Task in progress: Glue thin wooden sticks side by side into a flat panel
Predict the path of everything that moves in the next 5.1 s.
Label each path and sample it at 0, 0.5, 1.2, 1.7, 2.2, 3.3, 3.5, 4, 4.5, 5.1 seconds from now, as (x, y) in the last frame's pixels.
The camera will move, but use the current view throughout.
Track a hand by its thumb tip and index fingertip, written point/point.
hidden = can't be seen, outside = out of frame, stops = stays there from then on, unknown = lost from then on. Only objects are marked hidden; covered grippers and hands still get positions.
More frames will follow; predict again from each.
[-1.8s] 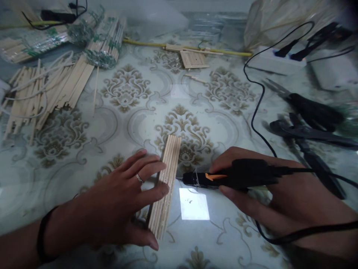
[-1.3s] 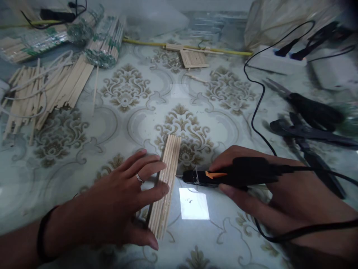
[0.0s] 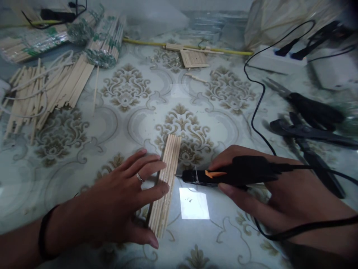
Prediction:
black hot glue gun with orange trigger: (235, 173) (231, 177) (232, 177) (234, 160) (227, 154) (229, 154) (229, 155) (232, 168) (231, 190) (228, 209)
long panel of thin wooden sticks: (166, 185) (166, 184) (165, 185) (165, 185) (165, 185) (165, 185) (164, 187) (165, 186) (166, 185) (166, 175)
left hand: (160, 245)/(166, 191) (161, 243)/(166, 191) (162, 245)/(168, 191) (161, 242)/(168, 192) (162, 248)/(167, 192) (161, 244)/(168, 191) (163, 243)/(168, 191) (162, 242)/(168, 191) (160, 239)/(165, 189) (158, 223)/(166, 178)
right hand: (215, 178)/(211, 179) (211, 183)/(206, 181) (214, 182)/(207, 178) (216, 165)/(211, 162) (220, 156)/(205, 146) (213, 161)/(205, 154) (213, 162)/(205, 156) (215, 174)/(207, 171) (212, 193)/(207, 191) (207, 209)/(203, 215)

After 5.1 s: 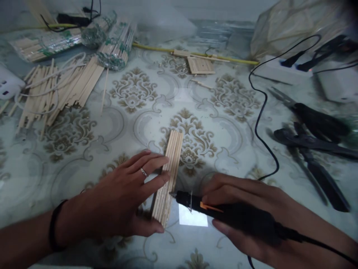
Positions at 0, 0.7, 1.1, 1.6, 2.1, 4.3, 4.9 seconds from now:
black hot glue gun with orange trigger: (230, 214) (227, 241) (227, 218) (230, 215) (230, 202) (226, 240) (227, 244)
left hand: (158, 224)/(169, 179) (160, 231)/(170, 179) (159, 230)/(170, 181) (160, 229)/(171, 182) (160, 230)/(170, 182) (167, 242)/(171, 179) (166, 243)/(170, 180)
right hand: (209, 212)/(205, 218) (207, 246)/(199, 250) (207, 215)/(208, 228) (204, 216)/(206, 224) (203, 202)/(205, 205) (203, 248)/(196, 242) (205, 260)/(191, 244)

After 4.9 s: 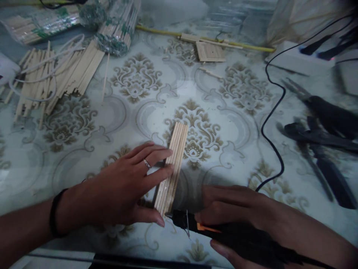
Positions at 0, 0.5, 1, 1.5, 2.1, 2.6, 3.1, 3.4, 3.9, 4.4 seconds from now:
black hot glue gun with orange trigger: (230, 235) (230, 235) (230, 237) (229, 237) (229, 230) (230, 228) (231, 225) (231, 223) (232, 219) (235, 211)
left hand: (168, 232)/(174, 172) (170, 231)/(173, 173) (169, 228)/(174, 172) (167, 221)/(173, 172) (167, 223)/(175, 172) (168, 227)/(176, 173) (170, 232)/(174, 172) (170, 233)/(174, 172) (166, 232)/(173, 172) (167, 231)/(173, 173)
right hand: (206, 249)/(193, 234) (215, 237)/(195, 237) (205, 241)/(202, 245) (212, 240)/(209, 250) (211, 228)/(205, 236) (213, 222)/(215, 242) (212, 220)/(211, 236) (214, 219)/(213, 234) (216, 214)/(221, 231) (211, 210)/(217, 226)

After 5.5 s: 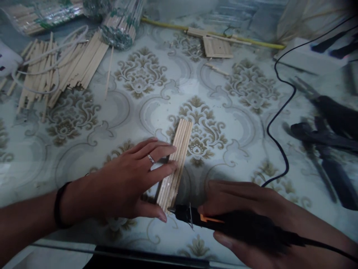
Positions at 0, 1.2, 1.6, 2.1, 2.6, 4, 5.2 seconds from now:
black hot glue gun with orange trigger: (232, 226) (236, 210) (246, 202) (231, 219) (234, 212) (232, 214) (235, 203)
right hand: (213, 222)/(202, 230) (215, 204)/(214, 217) (219, 204)/(218, 208) (208, 219)/(208, 225) (213, 209)/(217, 219) (211, 209)/(215, 219) (212, 202)/(216, 212)

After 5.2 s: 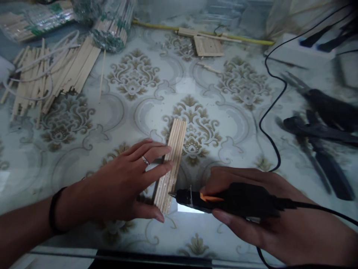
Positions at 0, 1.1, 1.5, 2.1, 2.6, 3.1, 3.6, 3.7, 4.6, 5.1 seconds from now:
black hot glue gun with orange trigger: (229, 200) (227, 209) (229, 197) (234, 183) (237, 174) (227, 203) (237, 178) (236, 180) (231, 201) (228, 206)
right hand: (207, 201)/(211, 210) (206, 206)/(213, 217) (209, 195)/(209, 206) (212, 184)/(208, 186) (214, 177)/(211, 184) (207, 198)/(205, 209) (213, 180)/(207, 182) (212, 181)/(207, 184) (209, 197)/(210, 207) (207, 203)/(207, 211)

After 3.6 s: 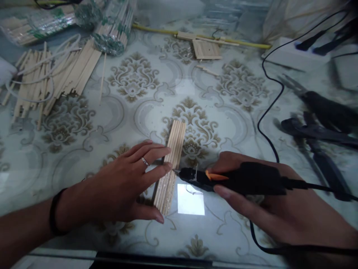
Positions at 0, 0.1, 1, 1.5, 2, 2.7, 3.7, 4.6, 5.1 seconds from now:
black hot glue gun with orange trigger: (235, 179) (234, 181) (229, 202) (226, 207) (227, 202) (229, 193) (232, 189) (232, 188) (227, 192)
right hand: (211, 181)/(205, 183) (211, 182)/(206, 186) (208, 198)/(208, 208) (206, 204)/(206, 212) (208, 199)/(208, 209) (211, 195)/(207, 200) (210, 189)/(206, 192) (210, 189)/(205, 191) (207, 194)/(202, 194)

